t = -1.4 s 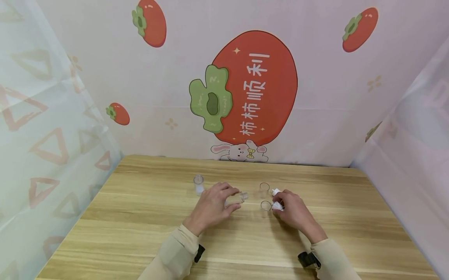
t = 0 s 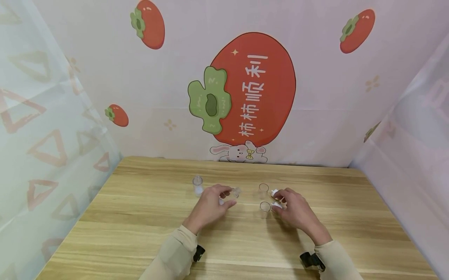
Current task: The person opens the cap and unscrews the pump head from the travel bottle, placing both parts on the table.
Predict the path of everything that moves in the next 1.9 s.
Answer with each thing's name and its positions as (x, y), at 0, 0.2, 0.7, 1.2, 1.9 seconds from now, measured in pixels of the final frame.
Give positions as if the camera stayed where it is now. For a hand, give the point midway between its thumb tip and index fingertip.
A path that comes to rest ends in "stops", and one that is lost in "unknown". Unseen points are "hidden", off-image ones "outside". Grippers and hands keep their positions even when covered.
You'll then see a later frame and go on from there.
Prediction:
small clear travel bottle: (230, 196) (229, 194) (225, 192) (221, 190) (218, 189)
left hand: (231, 196) (231, 195) (227, 192) (222, 190) (218, 187)
right hand: (270, 204) (270, 203) (268, 201) (266, 199) (261, 198)

